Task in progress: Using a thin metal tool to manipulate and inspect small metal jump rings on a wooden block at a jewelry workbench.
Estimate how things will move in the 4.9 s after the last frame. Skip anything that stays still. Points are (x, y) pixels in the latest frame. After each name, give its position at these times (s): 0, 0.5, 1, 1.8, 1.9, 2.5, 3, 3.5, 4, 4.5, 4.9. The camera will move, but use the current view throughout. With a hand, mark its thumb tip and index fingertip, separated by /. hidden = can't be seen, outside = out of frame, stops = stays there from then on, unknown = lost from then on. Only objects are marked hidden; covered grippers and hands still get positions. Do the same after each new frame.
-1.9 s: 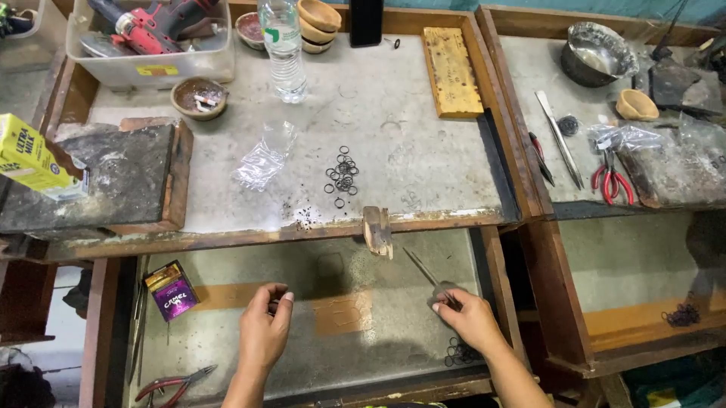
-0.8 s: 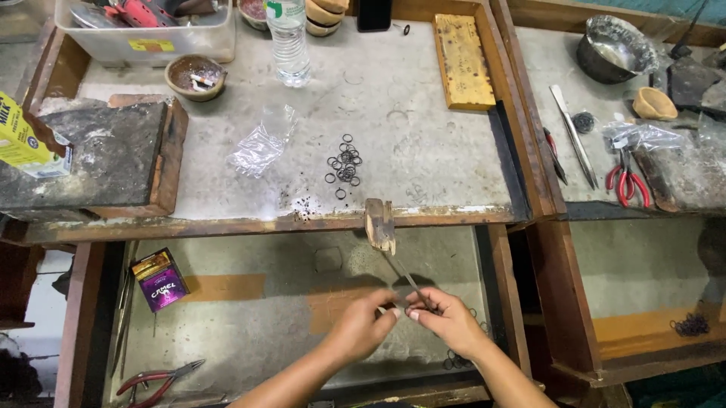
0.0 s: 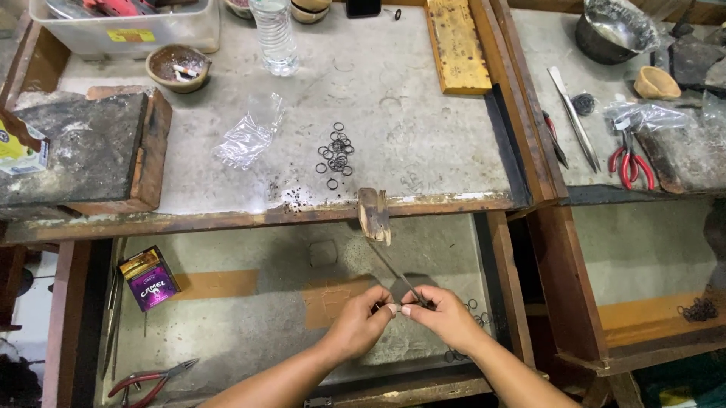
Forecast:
thin metal hand file: (397, 273) (386, 281) (385, 281) (382, 283) (379, 285) (382, 283) (378, 284) (442, 301) (407, 291) (413, 276) (418, 270)
left hand: (396, 306)/(387, 312) (392, 313)/(389, 318) (392, 316)/(388, 318) (394, 318)/(392, 325) (396, 319)/(395, 327) (392, 319)/(394, 322) (396, 324)/(394, 322) (392, 309)/(389, 303) (389, 307)/(387, 302) (386, 305)/(382, 300) (387, 300)/(374, 318)
right hand: (403, 308)/(404, 310) (402, 314)/(405, 318) (404, 313)/(409, 318) (404, 315)/(410, 320) (404, 316)/(416, 321) (403, 314)/(411, 319) (402, 315)/(413, 322) (469, 325)/(468, 320) (423, 310)/(426, 308) (433, 295)/(440, 303) (439, 291)/(447, 300)

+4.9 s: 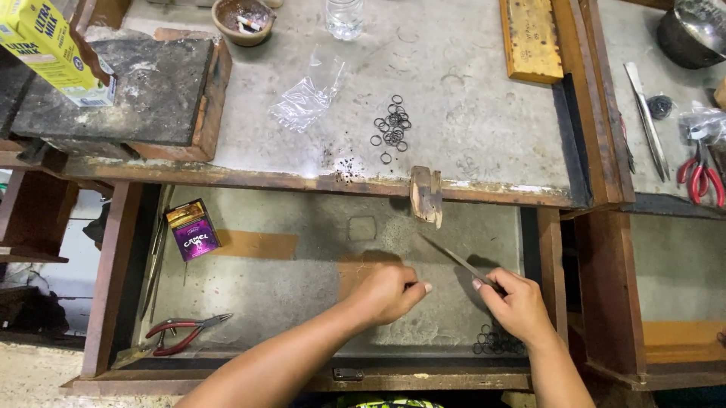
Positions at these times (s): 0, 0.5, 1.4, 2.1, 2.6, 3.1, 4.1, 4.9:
thin metal hand file: (459, 261) (457, 267) (474, 255) (486, 253) (447, 270) (433, 261) (418, 287) (416, 328)
small dark metal jump ring: (386, 158) (386, 158) (386, 158) (407, 226) (425, 282) (421, 274) (420, 287) (425, 298)
left hand: (431, 286)/(413, 302) (424, 277)/(419, 246) (402, 234)/(405, 221) (382, 159)/(381, 161) (424, 281)/(424, 286) (419, 273)/(420, 279) (412, 287)/(413, 283) (416, 294)/(415, 294)
right hand: (479, 284)/(486, 295) (483, 289)/(478, 275) (466, 257)/(469, 262) (474, 250)/(475, 260) (444, 284)/(438, 268) (427, 274)/(427, 274) (424, 289)/(432, 288) (430, 300)/(437, 297)

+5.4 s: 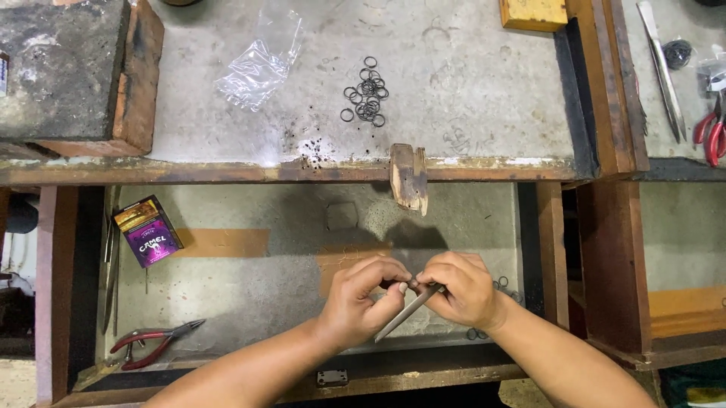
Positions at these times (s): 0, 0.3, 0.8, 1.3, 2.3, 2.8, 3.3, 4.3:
thin metal hand file: (407, 311) (407, 304) (415, 260) (443, 215) (432, 204) (432, 203) (438, 189) (441, 187)
small dark metal jump ring: (412, 283) (414, 279) (389, 250) (390, 246) (401, 251) (401, 252) (401, 243) (421, 215)
left hand: (402, 283)/(407, 281) (409, 283)/(410, 276) (387, 255)/(385, 258) (388, 250)/(384, 253) (396, 260)/(402, 256) (397, 262)/(403, 257) (396, 251)/(402, 249) (419, 217)/(417, 218)
right hand: (411, 286)/(420, 278) (410, 285)/(421, 273) (424, 257)/(433, 246) (440, 227)/(445, 222) (437, 235)/(440, 222) (442, 235)/(446, 221) (451, 233)/(447, 209) (438, 224)/(435, 206)

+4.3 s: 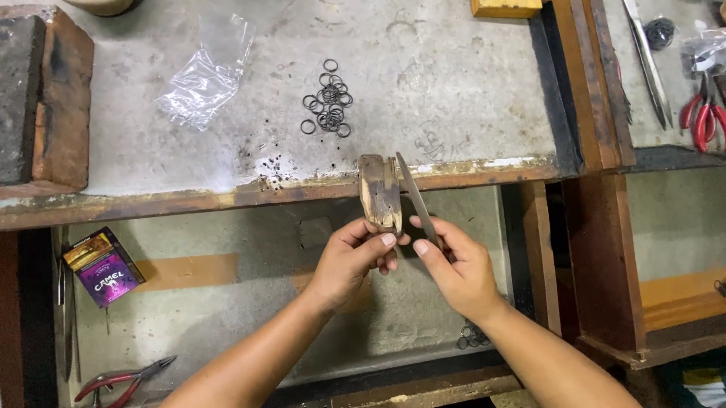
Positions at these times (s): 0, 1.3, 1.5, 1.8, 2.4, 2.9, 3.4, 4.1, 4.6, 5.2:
thin metal hand file: (416, 201) (423, 218) (418, 218) (416, 207) (418, 201) (419, 223) (411, 238) (416, 256) (414, 252) (413, 249)
small dark metal jump ring: (396, 235) (412, 249) (405, 244) (400, 240) (400, 238) (396, 237) stops
left hand: (395, 236)/(393, 236) (405, 251)/(412, 248) (403, 249)/(411, 246) (401, 244)/(397, 250) (397, 240)/(400, 253) (395, 238)/(403, 248) (392, 239)/(399, 252) (391, 237)/(395, 251) (394, 238)/(389, 252) (391, 240)/(394, 249)
right hand: (415, 242)/(411, 222) (414, 258)/(406, 244) (407, 259)/(403, 244) (410, 250)/(404, 246) (392, 244)/(388, 246) (439, 265)/(424, 231) (437, 287)/(429, 253) (440, 300)/(432, 267) stops

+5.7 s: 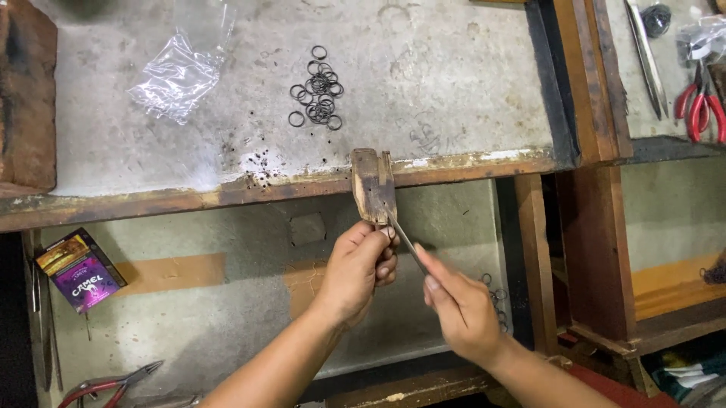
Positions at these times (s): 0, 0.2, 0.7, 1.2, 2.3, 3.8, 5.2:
thin metal hand file: (407, 243) (402, 233) (391, 216) (389, 206) (409, 242) (393, 223) (410, 242)
right hand: (430, 285)/(422, 250) (426, 273)/(417, 242) (418, 257)/(404, 227) (413, 250)/(404, 215) (435, 290)/(426, 258) (425, 268)/(410, 240) (439, 286)/(426, 255)

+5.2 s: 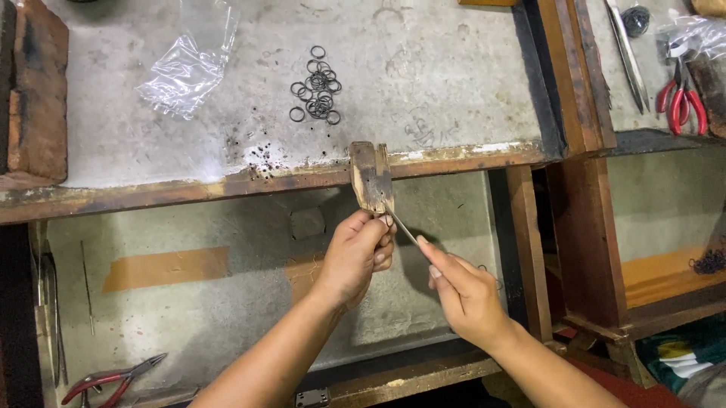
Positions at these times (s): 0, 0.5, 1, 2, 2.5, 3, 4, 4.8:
thin metal hand file: (406, 231) (405, 179) (408, 234) (418, 200) (412, 200) (429, 168) (415, 182) (419, 195)
small dark metal jump ring: (387, 220) (387, 219) (385, 220) (397, 240) (399, 243) (399, 240) (400, 235) (399, 242)
left hand: (387, 223)/(389, 233) (386, 226)/(384, 232) (385, 225)/(385, 233) (399, 242)/(400, 249) (400, 245)/(400, 250) (362, 224)/(362, 223) (402, 243)/(397, 238) (397, 247)/(393, 253)
right hand: (435, 272)/(422, 243) (431, 232)/(426, 199) (436, 275)/(426, 245) (412, 239)/(401, 227) (409, 237)/(402, 240) (418, 218)/(413, 221) (402, 224)/(396, 229) (410, 238)/(402, 233)

